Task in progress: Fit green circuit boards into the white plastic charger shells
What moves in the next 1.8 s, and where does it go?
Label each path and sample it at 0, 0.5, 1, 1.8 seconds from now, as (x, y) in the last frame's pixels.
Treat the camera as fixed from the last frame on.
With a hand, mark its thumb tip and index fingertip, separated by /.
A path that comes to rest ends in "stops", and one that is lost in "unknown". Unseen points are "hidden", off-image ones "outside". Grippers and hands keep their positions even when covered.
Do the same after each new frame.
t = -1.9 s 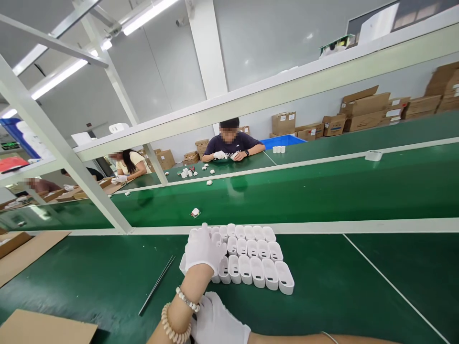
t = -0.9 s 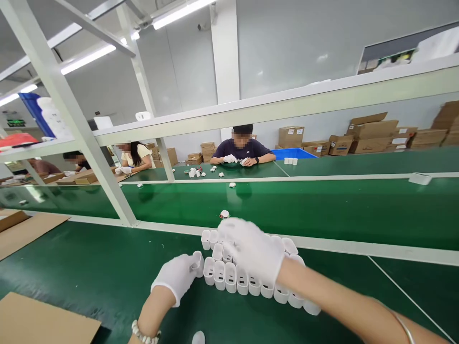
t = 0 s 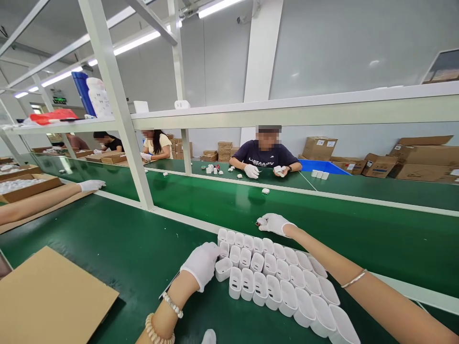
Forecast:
white plastic charger shell: hidden hidden (210, 237) (244, 279)
green circuit board with white pad: (260, 224) (272, 227) (287, 223) (271, 274)
left hand: (216, 255)/(223, 257) (210, 245)/(216, 233) (213, 238)/(215, 242) (243, 283)/(250, 256)
right hand: (257, 225)/(261, 225) (266, 225)/(269, 226) (277, 218)/(276, 214) (265, 284)/(253, 265)

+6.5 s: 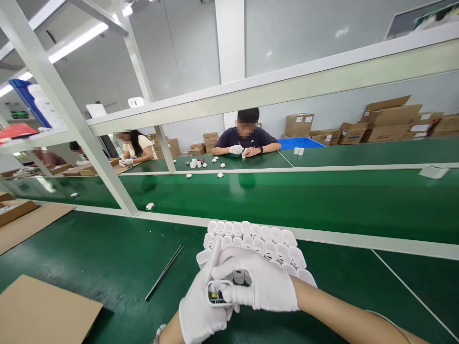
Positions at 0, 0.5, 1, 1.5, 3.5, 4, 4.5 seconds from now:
white plastic charger shell: (219, 294) (228, 302) (255, 233) (287, 206) (334, 218) stops
white plastic charger shell: (204, 259) (204, 259) (204, 259) (205, 260) (196, 258) (185, 244) (200, 257)
green circuit board with white pad: (217, 294) (226, 298) (245, 229) hidden hidden hidden hidden
green circuit board with white pad: (150, 205) (150, 205) (150, 205) (150, 205) (150, 205) (184, 210) (182, 250)
left hand: (230, 285)/(226, 250) (236, 287)/(222, 245) (203, 269)/(205, 239) (200, 272)/(193, 272) (200, 258)/(205, 259) (197, 245)/(193, 230) (204, 260)/(204, 237)
right hand: (218, 296)/(206, 288) (217, 275)/(222, 293) (239, 224)/(240, 219) (276, 198)/(278, 196) (217, 210)/(218, 202) (212, 211)/(210, 205) (224, 265)/(217, 258)

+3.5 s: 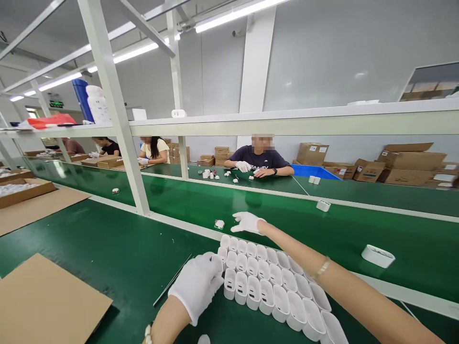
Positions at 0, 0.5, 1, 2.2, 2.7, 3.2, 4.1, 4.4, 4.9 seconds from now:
white plastic charger shell: (217, 271) (211, 255) (229, 272) (234, 296) (246, 327) (249, 333) (251, 293) (253, 293) (243, 304)
green circuit board with white pad: (219, 225) (232, 222) (244, 273) (235, 298) (239, 330) (239, 332) (238, 289) (239, 286) (231, 300)
long metal tweezers: (172, 280) (172, 280) (172, 280) (172, 280) (172, 280) (172, 280) (172, 280) (174, 275) (194, 260)
left hand: (215, 273)/(219, 275) (215, 258)/(212, 242) (221, 276)/(225, 251) (231, 297)/(230, 258) (241, 331)/(243, 300) (237, 337)/(243, 293) (197, 278)/(200, 251) (173, 267)/(173, 271) (188, 251)/(191, 250)
right hand: (231, 225)/(231, 217) (228, 226)/(226, 220) (247, 286)/(241, 276) (243, 300)/(231, 274) (242, 310)/(241, 327) (247, 319)/(240, 323) (235, 304)/(223, 283) (235, 301)/(224, 282) (229, 325)/(220, 310)

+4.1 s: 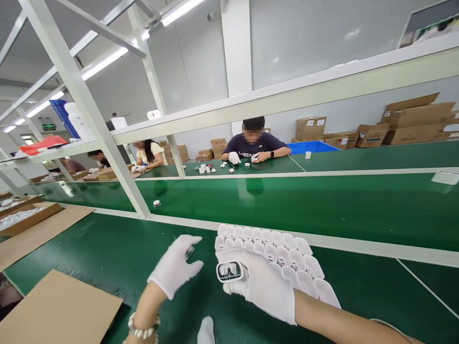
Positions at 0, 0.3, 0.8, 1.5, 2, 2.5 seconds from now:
white plastic charger shell: (231, 272) (231, 272) (227, 282) (230, 285) (232, 288) (235, 285)
green circuit board with white pad: (229, 271) (230, 268) (225, 282) (227, 290) (228, 293) (229, 288)
long metal tweezers: (186, 258) (177, 269) (176, 252) (193, 260) (198, 264) (198, 271)
left hand: (198, 267)/(199, 243) (177, 262)/(177, 265) (175, 244)/(180, 243) (207, 260)/(210, 269) (215, 266)/(215, 272) (214, 268)/(221, 274)
right hand: (227, 285)/(215, 268) (225, 282)/(216, 267) (223, 304)/(216, 292) (227, 310)/(224, 297) (231, 314)/(228, 305) (230, 313)/(234, 302)

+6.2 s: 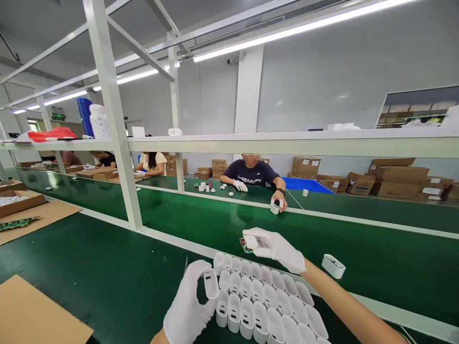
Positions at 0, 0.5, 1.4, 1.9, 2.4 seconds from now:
white plastic charger shell: (211, 284) (217, 300) (216, 304) (216, 309) outside
green circuit board with white pad: (249, 243) (244, 258) (230, 303) (229, 310) (233, 342)
left hand: (210, 287)/(209, 267) (219, 306)/(217, 279) (214, 307)/(213, 279) (217, 314)/(214, 284) (228, 316)/(228, 296)

